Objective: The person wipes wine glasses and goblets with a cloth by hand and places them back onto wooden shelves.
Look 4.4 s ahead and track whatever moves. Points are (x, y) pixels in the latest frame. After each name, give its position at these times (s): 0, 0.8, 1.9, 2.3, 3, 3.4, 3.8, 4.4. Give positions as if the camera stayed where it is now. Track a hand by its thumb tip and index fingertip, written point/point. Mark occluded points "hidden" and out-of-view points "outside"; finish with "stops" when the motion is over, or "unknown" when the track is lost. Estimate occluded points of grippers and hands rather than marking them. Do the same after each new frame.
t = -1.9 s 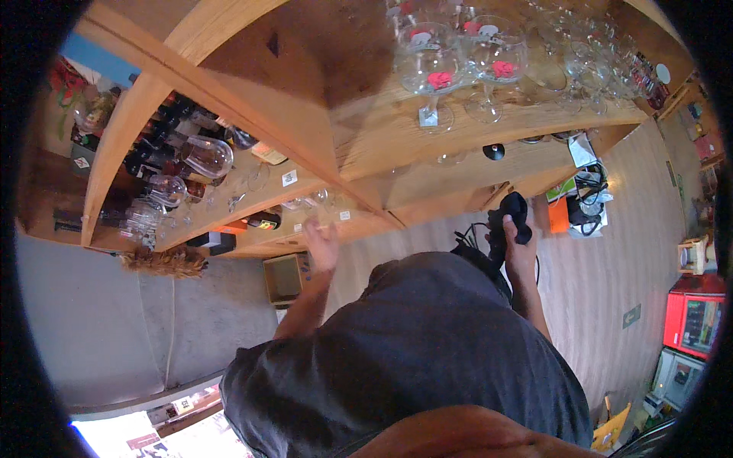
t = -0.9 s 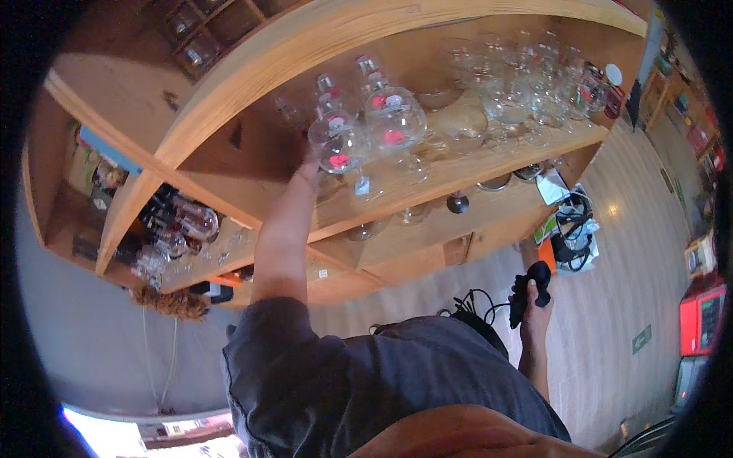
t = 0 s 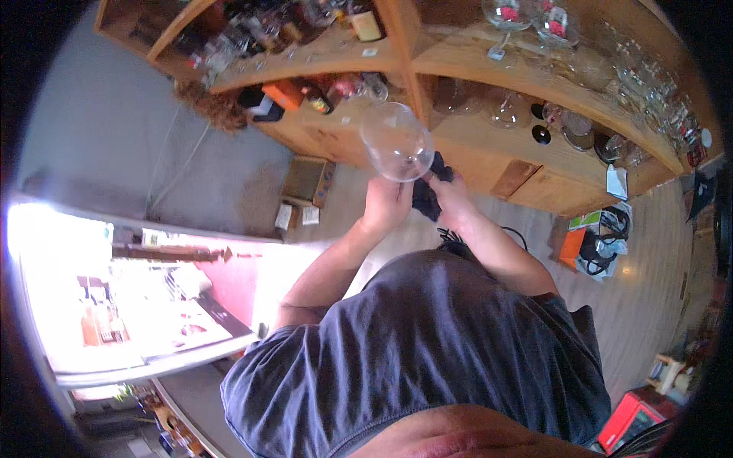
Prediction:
black cloth: (429, 189) (424, 231) (427, 263) (410, 252) (373, 205) (415, 224) (476, 140) (538, 153)
clear wine glass: (397, 147) (410, 198) (396, 257) (355, 240) (346, 198) (358, 182) (406, 113) (438, 1)
left hand: (409, 169)/(412, 164) (409, 251)/(409, 250) (381, 289)/(371, 222) (344, 237)/(344, 186) (330, 170)/(336, 155) (319, 176)/(362, 122) (385, 104)/(396, 61) outside
right hand: (425, 166)/(421, 164) (406, 227)/(415, 201) (437, 194)/(392, 193) (393, 275)/(394, 220) (368, 231)/(354, 189) (413, 247)/(402, 226) (465, 153)/(471, 137) (532, 150)/(537, 144)

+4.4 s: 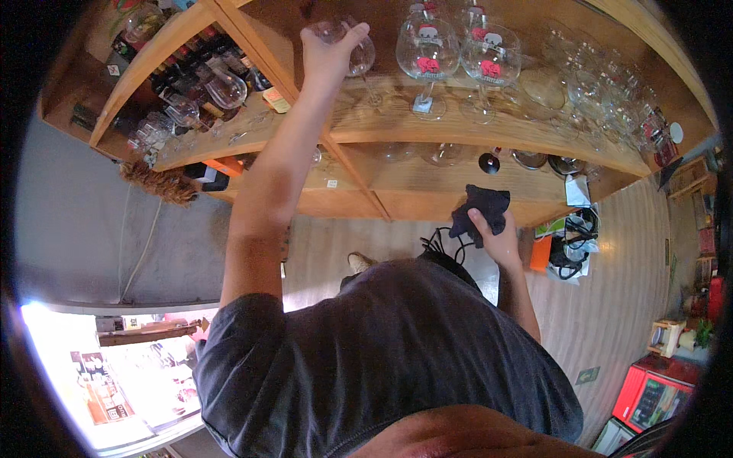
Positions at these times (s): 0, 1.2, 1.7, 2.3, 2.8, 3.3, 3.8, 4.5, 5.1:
black cloth: (481, 212) (511, 249) (508, 254) (503, 252) (505, 256) (506, 256) (503, 250) (439, 204) (402, 228)
clear wine glass: (353, 55) (354, 20) (361, 20) (358, 21) (352, 16) (350, 18) hidden hidden hidden
clear wine glass: (229, 92) (229, 92) (229, 92) (229, 92) (229, 92) (229, 92) (229, 92) (229, 92) (248, 87)
left hand: (362, 29)/(332, 26) (370, 15)/(356, 7) (376, 42)/(374, 45) (375, 43)/(370, 42) (367, 43)/(367, 41) (363, 38)/(360, 31) (375, 53)/(361, 49) (271, 153)/(265, 146) (269, 107)/(270, 102)
right hand: (474, 211)/(480, 200) (507, 243)/(513, 234) (505, 248)/(513, 242) (498, 248)/(502, 245) (501, 250)/(505, 246) (500, 251)/(506, 247) (498, 245)/(504, 241) (431, 205)/(443, 193) (395, 226)/(409, 219)

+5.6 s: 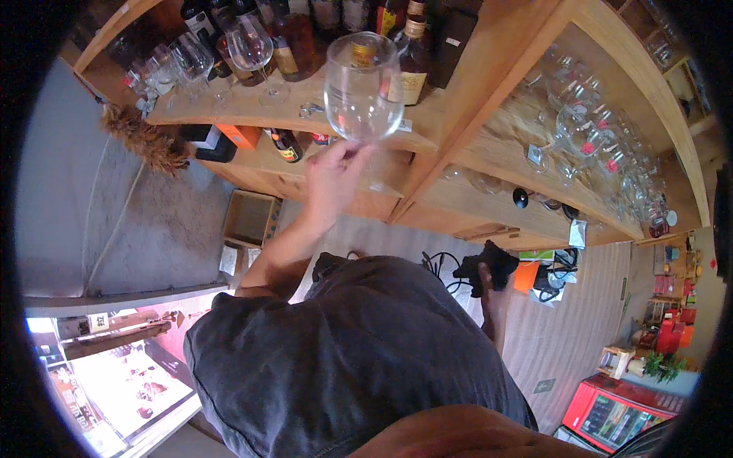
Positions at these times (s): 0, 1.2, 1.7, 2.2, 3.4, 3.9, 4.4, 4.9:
black cloth: (487, 267) (547, 283) (554, 292) (553, 299) (552, 292) (538, 262) (481, 229) (450, 240)
clear wine glass: (364, 101) (535, 83) (507, 50) (501, 42) (501, 39) hidden hidden hidden
left hand: (368, 149)/(363, 143) (510, 109)/(503, 105) (494, 72)/(488, 66) (492, 62)/(487, 60) (495, 56)/(491, 49) (505, 161)/(504, 137) (248, 141)/(240, 134) (264, 94)/(257, 87)
right hand: (484, 263)/(491, 255) (543, 283)/(549, 273) (551, 288)/(556, 281) (553, 294)/(555, 292) (552, 287)/(556, 279) (537, 260)/(543, 249) (477, 234)/(487, 217) (445, 240)/(456, 226)

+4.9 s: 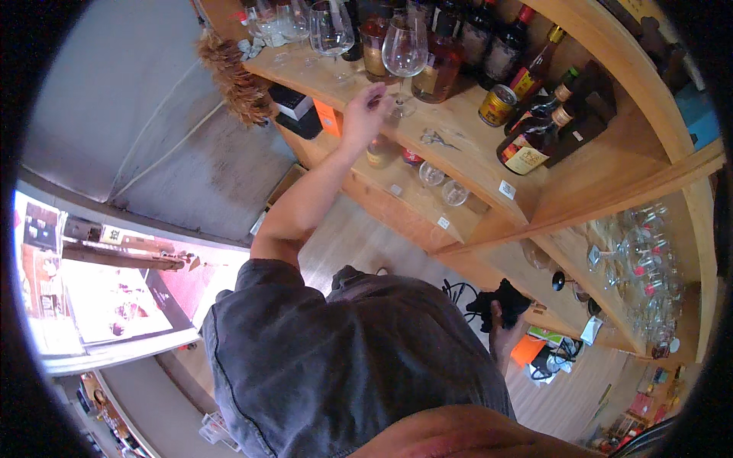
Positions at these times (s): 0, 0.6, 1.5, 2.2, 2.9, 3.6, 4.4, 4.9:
black cloth: (499, 303) (501, 311) (536, 348) (552, 367) stops
clear wine glass: (404, 53) (401, 52) (592, 298) (628, 204) (603, 143) (612, 152) stops
left hand: (389, 98)/(382, 87) (403, 86)/(403, 83) (528, 300)/(536, 283) (598, 209)/(599, 203) (582, 165)/(578, 155) (596, 168)/(594, 161) (594, 172)/(594, 163) (596, 176)/(593, 164)
right hand: (496, 302)/(508, 293) (498, 309)/(512, 300) (529, 347)/(532, 344) (549, 364)/(556, 356) stops

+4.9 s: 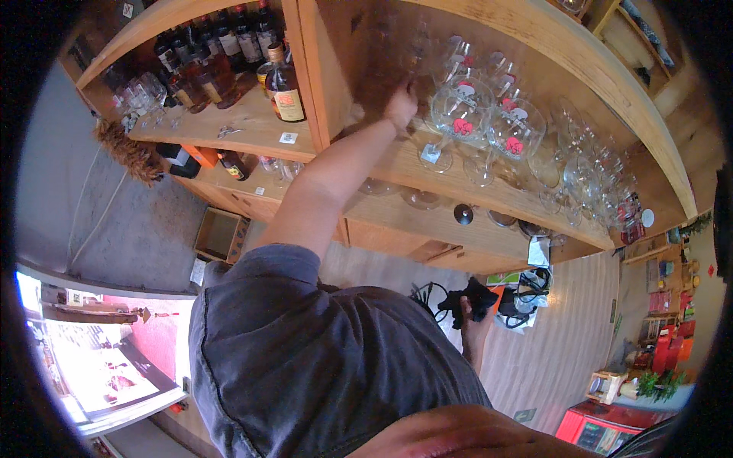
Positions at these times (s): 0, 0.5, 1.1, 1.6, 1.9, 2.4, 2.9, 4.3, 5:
black cloth: (471, 300) (462, 295) (389, 247) (349, 242) (351, 242) (373, 251) (434, 283) (464, 297) (455, 280)
clear wine glass: hidden (161, 92) (161, 92) (162, 95) (154, 99) (175, 138) (368, 173) (371, 49) (388, 56)
left hand: (415, 84)/(411, 77) (407, 114)/(402, 102) (180, 144)/(176, 139) (176, 115)/(174, 110) (168, 118)/(170, 115) (200, 177)/(199, 172) (355, 214)/(353, 204) (375, 81)/(370, 72) (383, 90)/(375, 78)
right hand: (466, 296)/(472, 292) (456, 291)/(467, 283) (382, 250)/(399, 233) (339, 242)/(358, 231) (341, 244)/(359, 232) (365, 254)/(376, 238) (424, 287)/(431, 276) (459, 296)/(468, 286) (448, 278)/(452, 274)

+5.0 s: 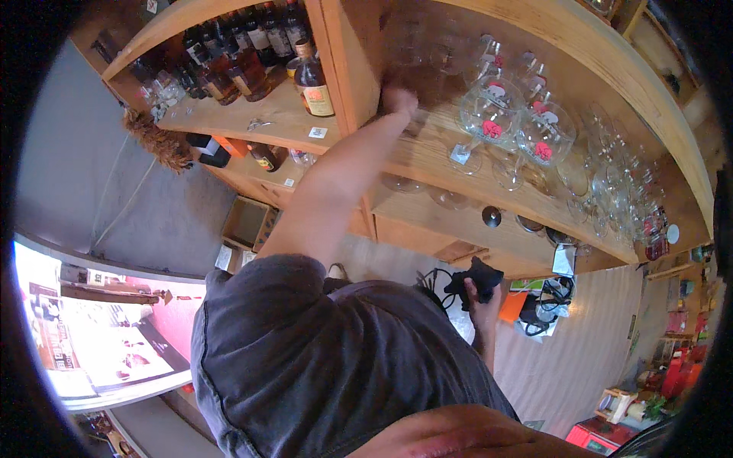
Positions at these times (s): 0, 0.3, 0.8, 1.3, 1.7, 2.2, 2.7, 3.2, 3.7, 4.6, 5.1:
black cloth: (475, 281) (461, 279) (428, 255) (341, 217) (361, 222) (361, 226) (391, 244) (465, 283) (490, 295) (483, 290) (463, 275)
clear wine glass: (405, 48) (391, 42) hidden hidden hidden hidden hidden hidden (398, 41) (398, 41) hidden
clear wine glass: (142, 110) (142, 110) (142, 110) (142, 110) (155, 102) (141, 116) (185, 147) (385, 99) (410, 68) (433, 77) (433, 77)
left hand: (402, 83)/(394, 71) (401, 90)/(388, 76) (312, 211)/(309, 190) (178, 142)/(173, 139) (179, 115)/(176, 115) (170, 127)/(168, 127) (252, 191)/(258, 181) (389, 144)/(392, 136) (409, 102)/(409, 99) (432, 110)/(431, 104) (415, 188)/(411, 161)
right hand: (468, 278)/(472, 274) (457, 278)/(461, 271) (420, 255)/(434, 243) (332, 222)/(347, 207) (351, 226)/(368, 215) (351, 228)/(370, 213) (381, 251)/(392, 232) (454, 287)/(466, 271) (481, 298)/(491, 287) (476, 290)/(487, 279) (455, 272)/(467, 258)

